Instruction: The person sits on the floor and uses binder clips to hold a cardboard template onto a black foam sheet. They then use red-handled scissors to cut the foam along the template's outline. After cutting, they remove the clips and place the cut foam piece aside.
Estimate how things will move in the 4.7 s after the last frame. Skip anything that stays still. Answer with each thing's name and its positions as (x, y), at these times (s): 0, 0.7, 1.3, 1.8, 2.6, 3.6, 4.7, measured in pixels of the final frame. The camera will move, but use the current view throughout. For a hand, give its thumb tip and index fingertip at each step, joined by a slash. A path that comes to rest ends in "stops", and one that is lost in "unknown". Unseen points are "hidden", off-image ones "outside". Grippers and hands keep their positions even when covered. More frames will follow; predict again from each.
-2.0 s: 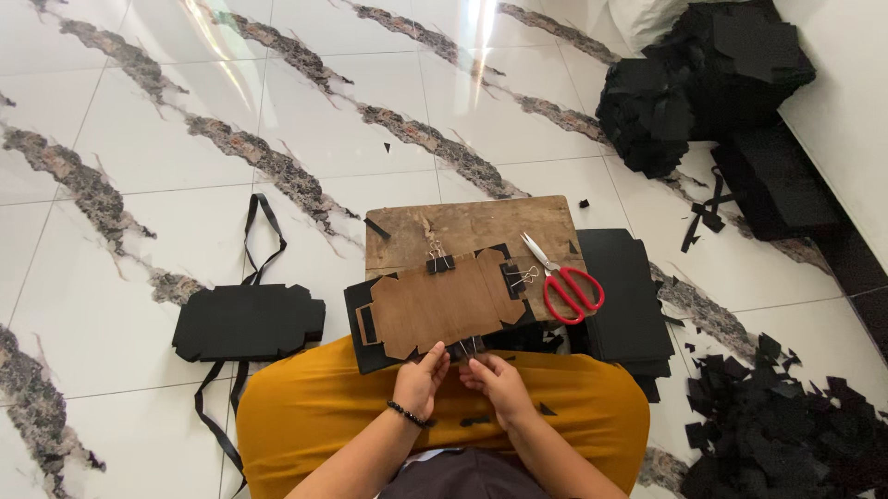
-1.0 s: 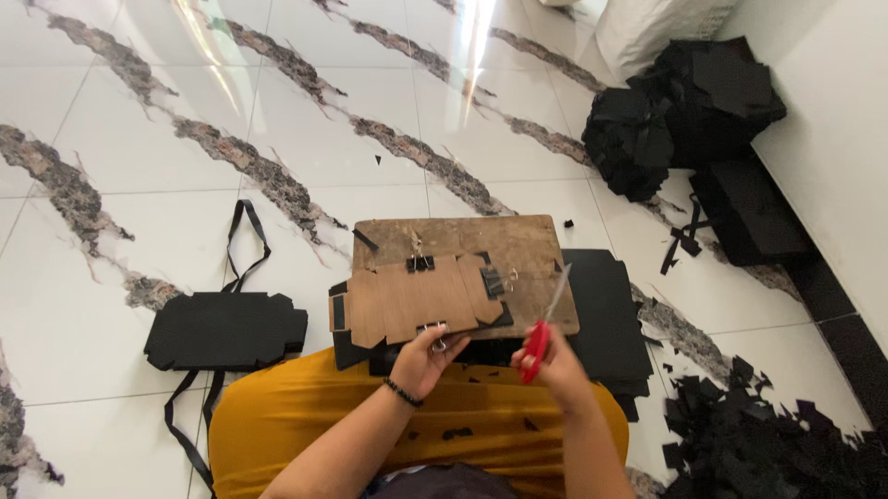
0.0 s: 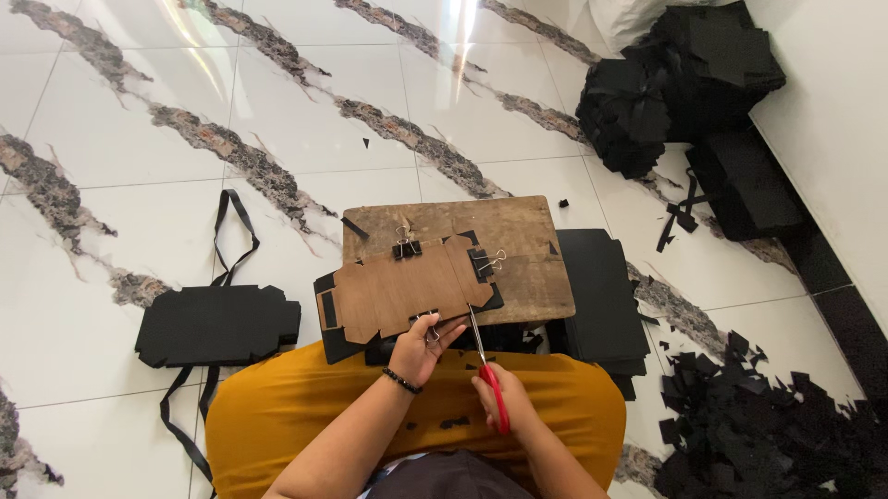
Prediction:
red-handled scissors: (487, 371) (502, 360) (503, 360) (515, 362) (497, 400) (499, 393) (471, 372)
cardboard template clipped to black foam sheet: (408, 291) (404, 297) (402, 297) (402, 292) (432, 265) stops
left hand: (434, 314)/(447, 312) (429, 321)/(435, 324) (429, 322)/(437, 322) (423, 318)/(431, 320) (455, 338)/(455, 347) (434, 342)/(434, 349) (427, 350)/(430, 355)
right hand: (474, 377)/(476, 382) (488, 359)/(490, 377) (488, 358)/(492, 376) (502, 366)/(506, 383) (487, 407)/(495, 422) (490, 403)/(501, 412) (463, 386)/(476, 385)

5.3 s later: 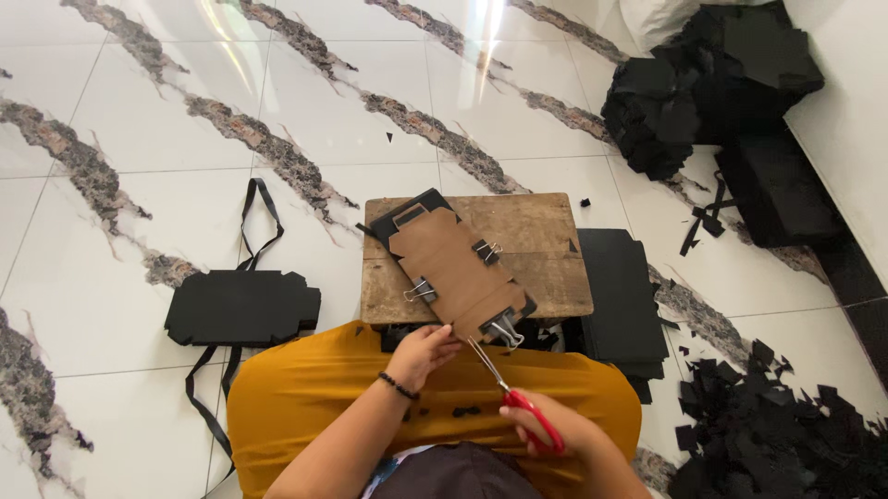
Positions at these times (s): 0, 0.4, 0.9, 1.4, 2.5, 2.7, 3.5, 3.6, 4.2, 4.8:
red-handled scissors: (512, 396) (505, 385) (524, 387) (526, 386) (512, 371) (512, 363) (532, 376) (520, 393) (500, 374) (504, 387)
cardboard template clipped to black foam sheet: (450, 269) (460, 266) (450, 261) (432, 264) (433, 269) (434, 272) (449, 266) (459, 266) stops
left hand: (445, 326)/(451, 330) (477, 326)/(477, 334) (475, 340)/(477, 349) (453, 321)/(467, 314) (453, 323)/(459, 315) (457, 327)/(464, 320) (425, 305)/(433, 308) (418, 291)/(423, 298) (413, 282)/(411, 287) (420, 304)/(426, 308)
right hand: (501, 407)/(510, 417) (492, 393)/(496, 403) (511, 393)/(516, 413) (515, 392)/(519, 407) (501, 375)/(497, 388) (497, 365)/(498, 377) (518, 384)/(523, 393) (514, 404)/(519, 407) (498, 392)/(506, 387) (493, 398)/(498, 412)

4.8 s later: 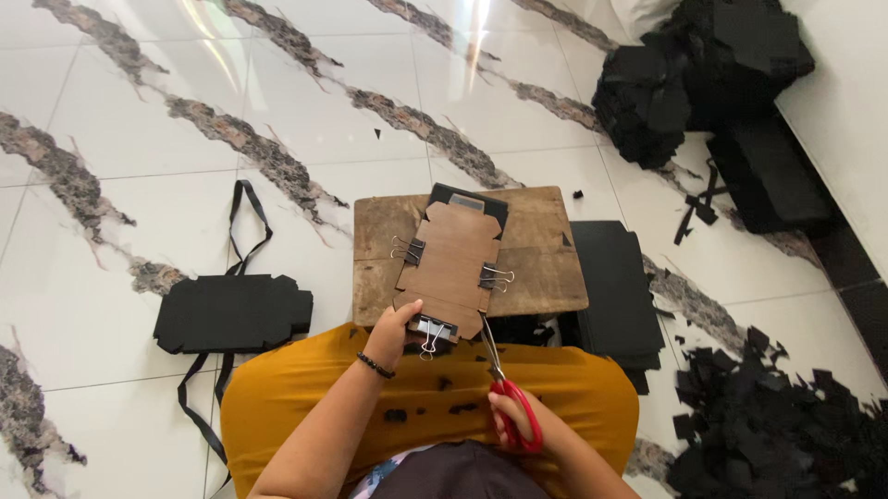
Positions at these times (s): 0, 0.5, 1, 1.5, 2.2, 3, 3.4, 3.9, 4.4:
red-handled scissors: (502, 384) (502, 378) (516, 385) (507, 373) (500, 352) (490, 387) (491, 386) (505, 381) (527, 352)
cardboard template clipped to black foam sheet: (452, 265) (451, 264) (445, 268) (444, 275) (444, 273) (439, 271) (440, 272) (438, 271) (436, 288)
left hand: (416, 302)/(422, 307) (416, 305)/(420, 309) (398, 297)/(395, 305) (391, 300)/(395, 308) (405, 312)/(411, 316) (405, 313)/(414, 311) (406, 315)/(415, 312) (400, 315)/(408, 313) (397, 271)/(407, 286)
right hand: (492, 395)/(497, 409) (492, 389)/(494, 395) (509, 397)/(516, 403) (504, 389)/(518, 390) (486, 359)/(484, 366) (479, 393)/(482, 404) (479, 393)/(482, 405) (494, 391)/(496, 398) (511, 355)/(513, 373)

